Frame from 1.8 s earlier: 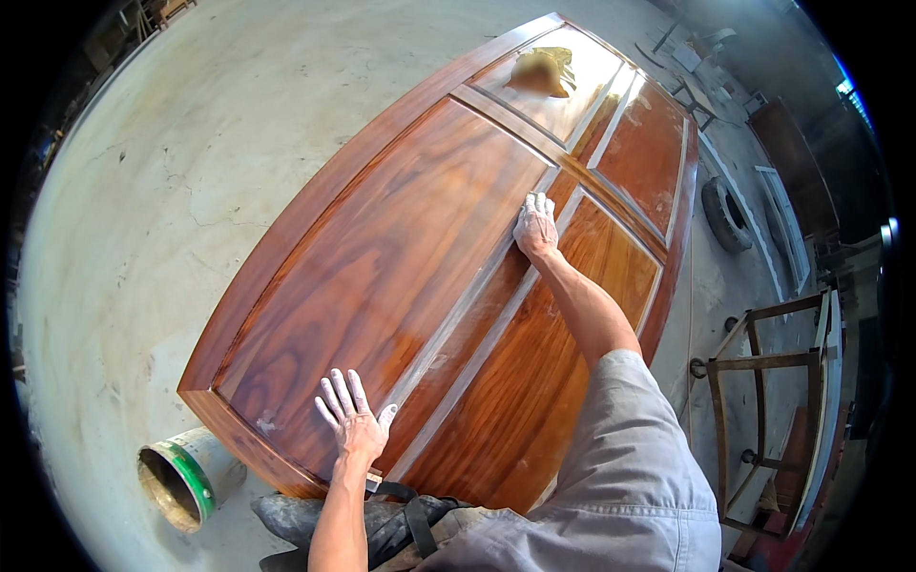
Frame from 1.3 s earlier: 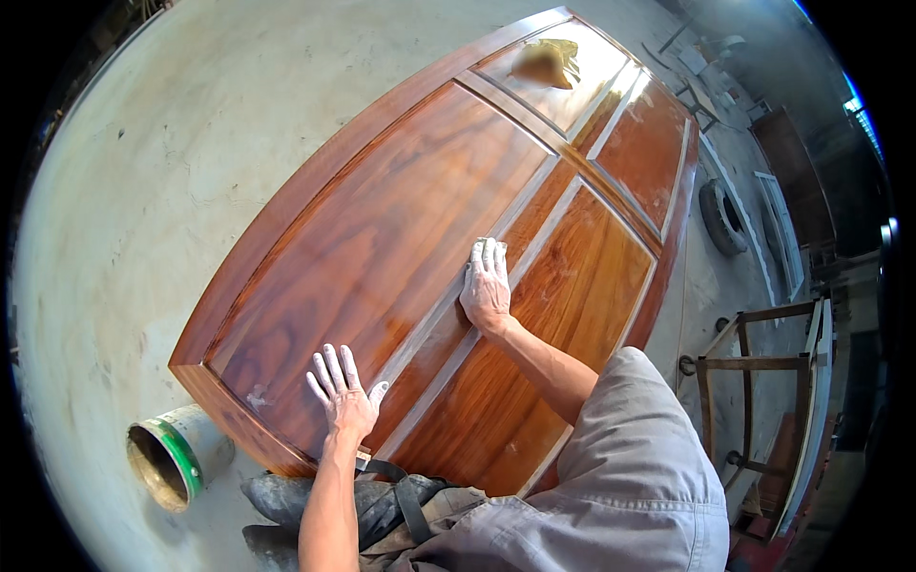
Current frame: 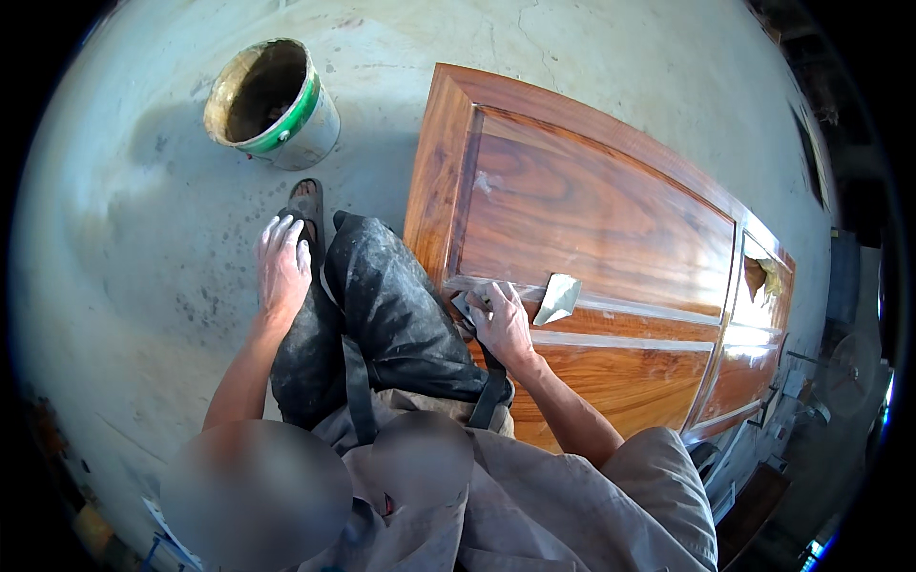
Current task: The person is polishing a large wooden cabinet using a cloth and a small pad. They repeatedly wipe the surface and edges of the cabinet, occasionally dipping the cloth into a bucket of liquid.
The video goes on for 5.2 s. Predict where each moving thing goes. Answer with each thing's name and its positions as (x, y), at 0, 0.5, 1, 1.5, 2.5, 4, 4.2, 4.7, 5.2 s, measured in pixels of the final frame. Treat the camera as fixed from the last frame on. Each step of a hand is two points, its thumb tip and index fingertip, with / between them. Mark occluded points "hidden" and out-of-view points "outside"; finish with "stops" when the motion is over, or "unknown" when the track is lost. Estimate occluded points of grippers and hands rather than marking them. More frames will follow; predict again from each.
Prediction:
small sanding block: (465, 305) (481, 240) (471, 241) (452, 290) (450, 285) (461, 264) (463, 221) (463, 236) (465, 232)
right hand: (481, 305)/(484, 289) (479, 237)/(478, 235) (475, 240)/(472, 234) (449, 295)/(446, 286) (453, 306)/(449, 296) (471, 282)/(460, 272) (479, 235)/(468, 231) (481, 250)/(474, 246) (484, 257)/(474, 253)

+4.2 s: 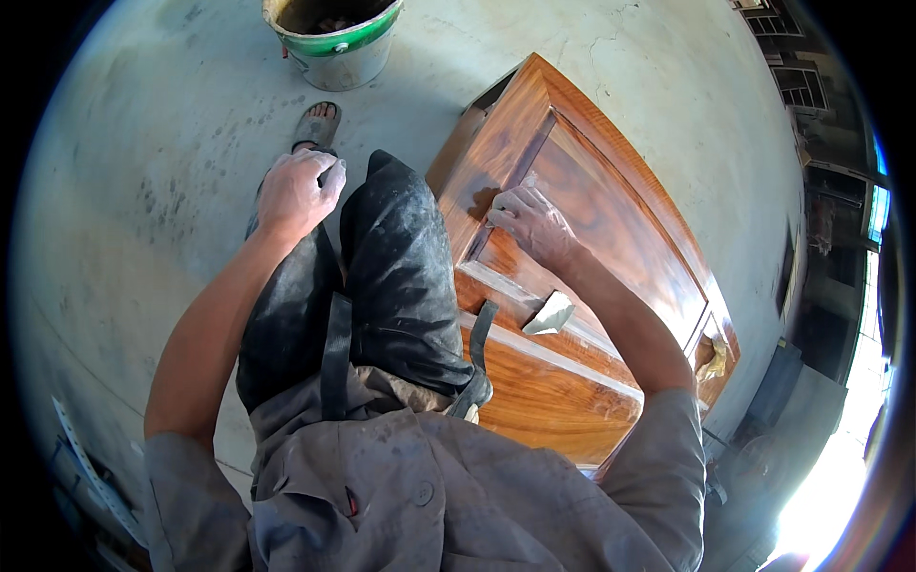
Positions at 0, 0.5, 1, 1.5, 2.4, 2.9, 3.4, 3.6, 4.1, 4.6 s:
small sanding block: (497, 210) (490, 224) (493, 221) (514, 213) (519, 172) (553, 130) (491, 226) (486, 230) (537, 136) (522, 160)
left hand: (338, 166)/(331, 162) (337, 165)/(330, 161) (336, 165)/(330, 161) (332, 167)/(327, 166) (316, 175)/(313, 174) (308, 175)/(306, 173) (304, 172)/(300, 173) (297, 173)/(295, 174) (301, 170)/(298, 170) (304, 165)/(302, 165)
right hand: (502, 228)/(494, 220) (499, 243)/(493, 237) (497, 251)/(489, 243) (513, 216)/(516, 211) (526, 167)/(533, 171) (548, 129)/(557, 136) (489, 222)/(490, 225) (487, 216)/(491, 220) (536, 131)/(539, 134) (518, 157)/(523, 158)

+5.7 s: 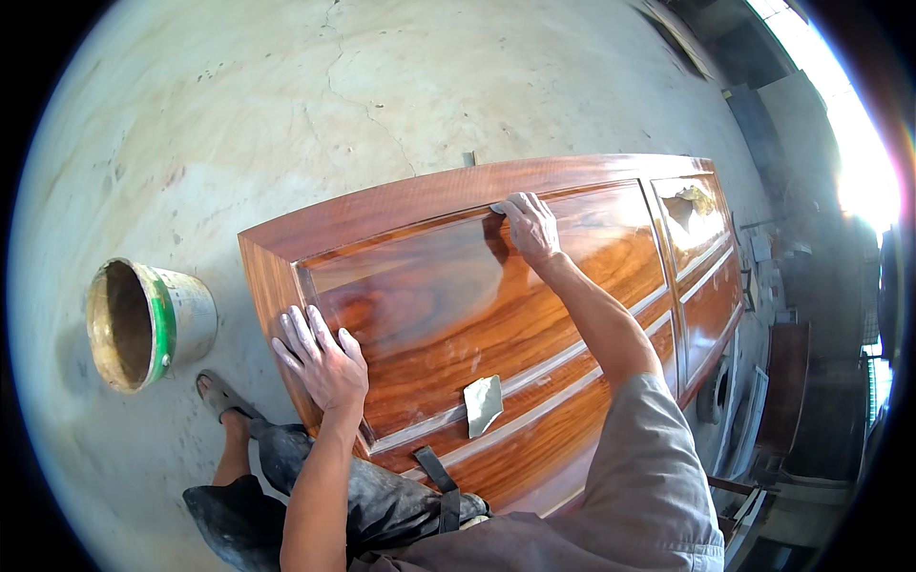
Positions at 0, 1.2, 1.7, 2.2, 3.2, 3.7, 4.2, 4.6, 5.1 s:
small sanding block: (501, 209) (302, 267) (418, 226) (545, 197) (452, 222) (340, 257) (311, 268) (393, 282) (526, 419)
left hand: (342, 334)/(310, 309) (356, 331)/(321, 305) (348, 336)/(314, 311) (345, 334)/(311, 307) (351, 332)/(317, 305) (355, 330)/(321, 305) (355, 331)/(320, 305) (350, 328)/(319, 301) (409, 354)/(378, 325)
right hand: (519, 213)/(508, 206) (324, 269)/(313, 258) (438, 234)/(425, 225) (554, 197)/(546, 197) (469, 218)/(459, 217) (375, 245)/(363, 243) (343, 258)/(327, 256) (412, 277)/(404, 271) (491, 392)/(510, 378)

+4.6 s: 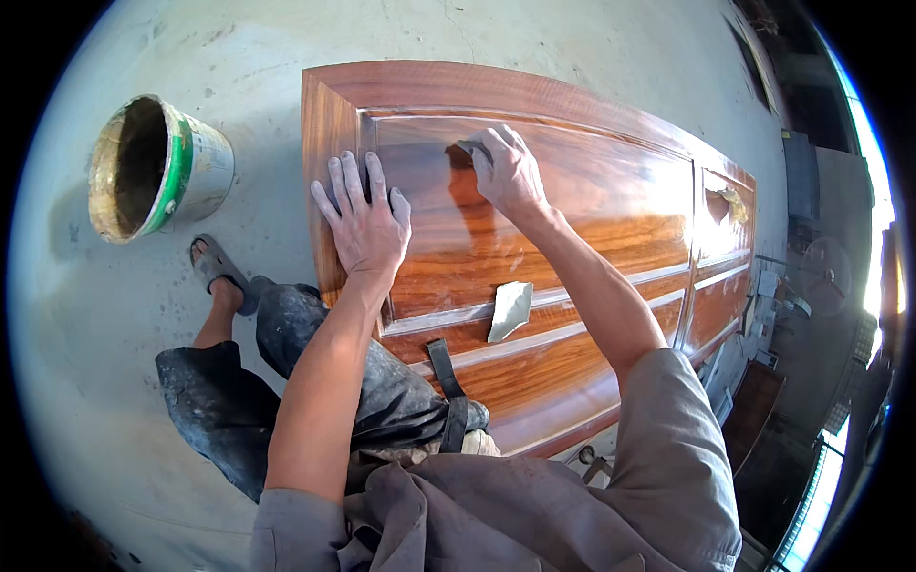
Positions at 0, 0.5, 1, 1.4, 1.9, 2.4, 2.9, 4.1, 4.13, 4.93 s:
small sanding block: (472, 147) (556, 316) stops
pale green sandpaper piece: (511, 309) (504, 299) (462, 321) (432, 316) (435, 334) (430, 346) (433, 322) (423, 326) (423, 322) (422, 314)
left hand: (392, 194)/(370, 156) (450, 235)/(429, 195) (457, 302)/(460, 292) (422, 290)/(413, 276) (429, 299)/(423, 288) (435, 307)/(421, 302) (232, 350)/(224, 340) (211, 349)/(206, 340) stops
right hand: (476, 157)/(469, 150) (510, 302)/(530, 294) (478, 299)/(477, 288) (446, 296)/(438, 264) (448, 304)/(429, 292) (435, 347)/(423, 311) (448, 305)/(413, 280) (440, 298)/(397, 302) (440, 292)/(396, 295) (437, 296)/(397, 285)

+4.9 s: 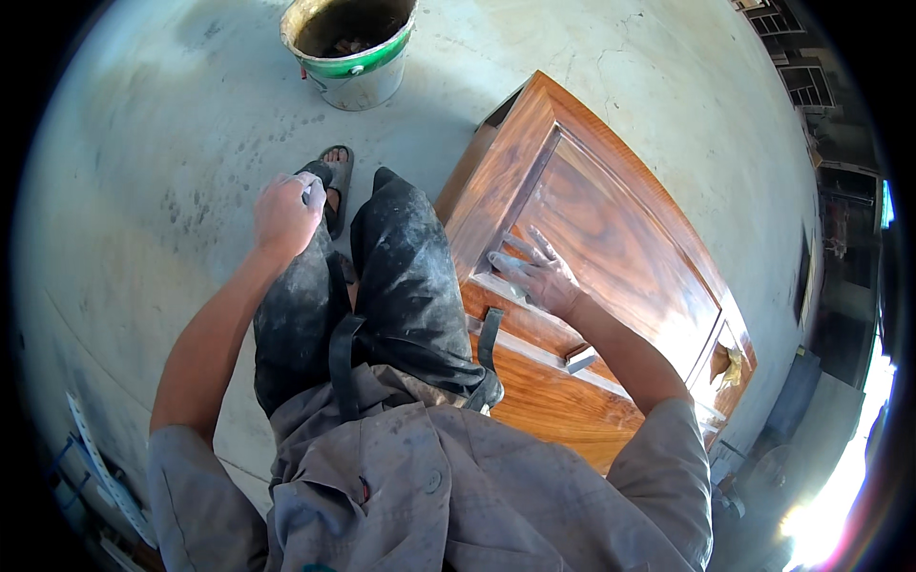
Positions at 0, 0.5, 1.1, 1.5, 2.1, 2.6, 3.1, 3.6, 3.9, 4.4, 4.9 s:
pale green sandpaper piece: (512, 282) (502, 295) (468, 288) (482, 260) (475, 256) (497, 213) (504, 203) (537, 159) (524, 164) (543, 148) (521, 176)
left hand: (317, 185)/(314, 183) (320, 183)/(316, 181) (302, 186)/(298, 184) stops
right hand: (512, 286)/(496, 255) (506, 289)/(489, 261) (469, 287)/(478, 258) (482, 268)/(494, 232) (482, 268)/(510, 230) (493, 241)/(522, 205) (509, 215)/(534, 180) (539, 171)/(556, 146) (523, 182)/(550, 153) (535, 170)/(560, 140) (523, 183)/(549, 149)

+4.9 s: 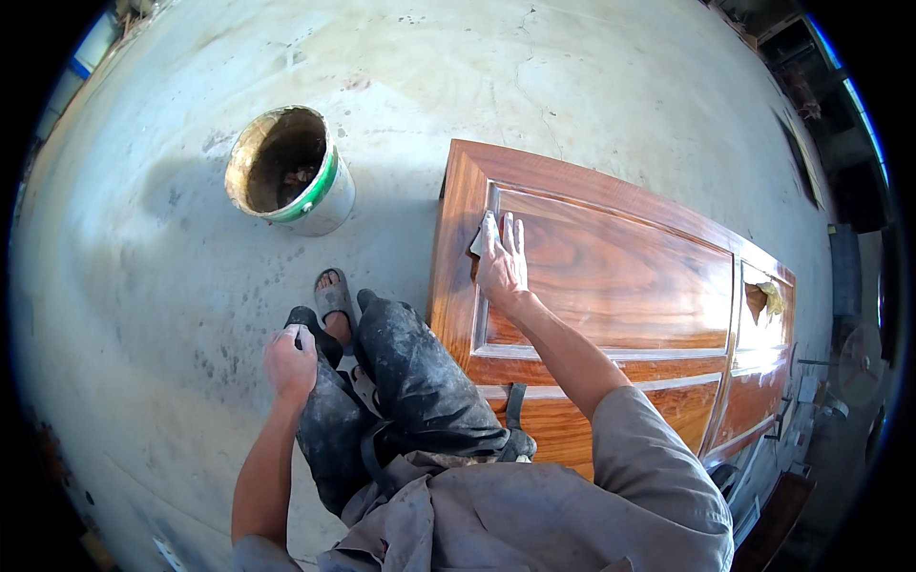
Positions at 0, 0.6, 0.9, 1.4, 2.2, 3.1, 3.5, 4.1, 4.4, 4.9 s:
pale green sandpaper piece: (481, 242) (475, 303) (477, 268) (475, 356) (505, 319) (556, 365) (541, 363) (582, 364) (567, 362) (554, 369)
right hand: (487, 246)/(494, 205) (480, 310)/(486, 269) (483, 295)/(490, 252) (477, 357)/(483, 314) (507, 331)/(491, 306) (566, 378)/(542, 352) (556, 380)/(529, 351) (576, 377)/(552, 348) (575, 376)/(547, 350) (564, 381)/(545, 357)

